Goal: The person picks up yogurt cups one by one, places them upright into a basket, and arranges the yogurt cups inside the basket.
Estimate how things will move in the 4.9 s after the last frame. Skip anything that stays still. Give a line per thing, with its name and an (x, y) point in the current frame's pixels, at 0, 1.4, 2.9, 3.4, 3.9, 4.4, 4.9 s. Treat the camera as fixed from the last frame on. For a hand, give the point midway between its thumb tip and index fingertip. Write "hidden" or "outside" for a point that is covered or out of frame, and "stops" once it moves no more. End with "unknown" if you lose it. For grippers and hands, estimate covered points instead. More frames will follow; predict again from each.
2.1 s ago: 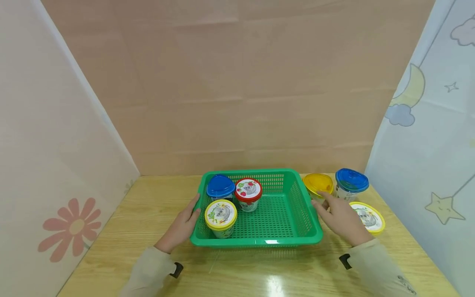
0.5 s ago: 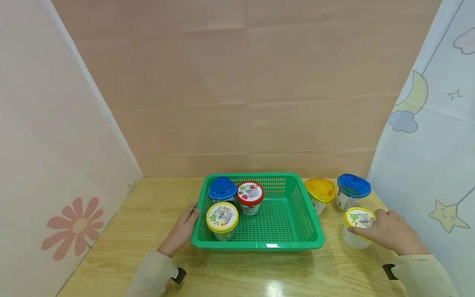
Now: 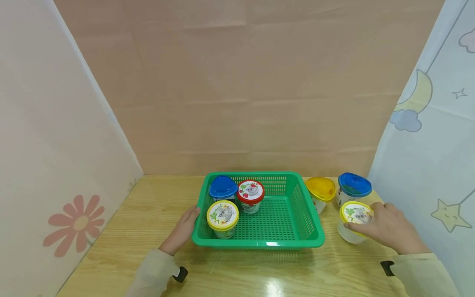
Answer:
yogurt cup with round yellow koala lid: (355, 219) (306, 194) (261, 214) (258, 218) stops
right hand: (368, 220) (315, 197) (265, 213) (261, 218) (258, 219) (267, 226) (285, 201)

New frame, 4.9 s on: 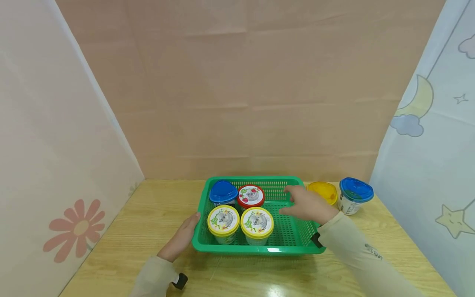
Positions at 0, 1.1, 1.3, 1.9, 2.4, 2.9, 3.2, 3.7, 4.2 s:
right hand: (286, 205) (328, 193) (329, 193) (328, 194) (330, 193) (331, 193) (331, 192) (335, 189) (340, 186)

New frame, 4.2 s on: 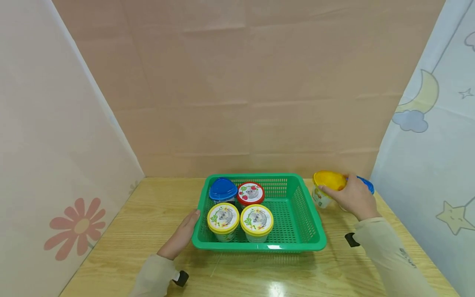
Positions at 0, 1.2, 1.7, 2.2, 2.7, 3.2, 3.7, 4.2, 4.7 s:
yogurt cup with triangular yellow lid: (327, 187) (326, 176) (315, 174) (302, 174) (291, 180) (284, 186) (280, 190) stops
right hand: (339, 184) (340, 171) (330, 169) (314, 169) (302, 176) (292, 181) (288, 185) (288, 189) (287, 190)

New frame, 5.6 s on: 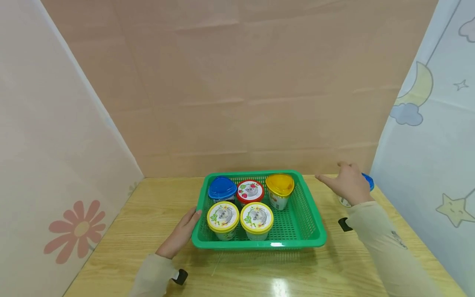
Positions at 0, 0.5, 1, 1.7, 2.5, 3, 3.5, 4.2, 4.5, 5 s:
yogurt cup with triangular blue lid: (358, 186) (351, 186) (351, 187) (352, 187) (347, 187) (337, 181) (327, 180) (307, 191) (301, 200) (293, 210)
right hand: (334, 170) (359, 174) (366, 180) (366, 183) (362, 182) (352, 176) (342, 176) (320, 187) (310, 195) (301, 206)

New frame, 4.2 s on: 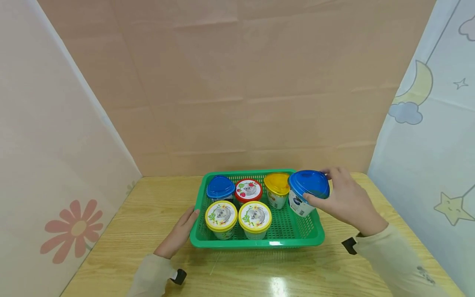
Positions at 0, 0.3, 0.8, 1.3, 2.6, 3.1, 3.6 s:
yogurt cup with triangular blue lid: (307, 191) (300, 199) (292, 210) (289, 215) stops
right hand: (319, 186) (309, 194) (300, 206) (296, 211) stops

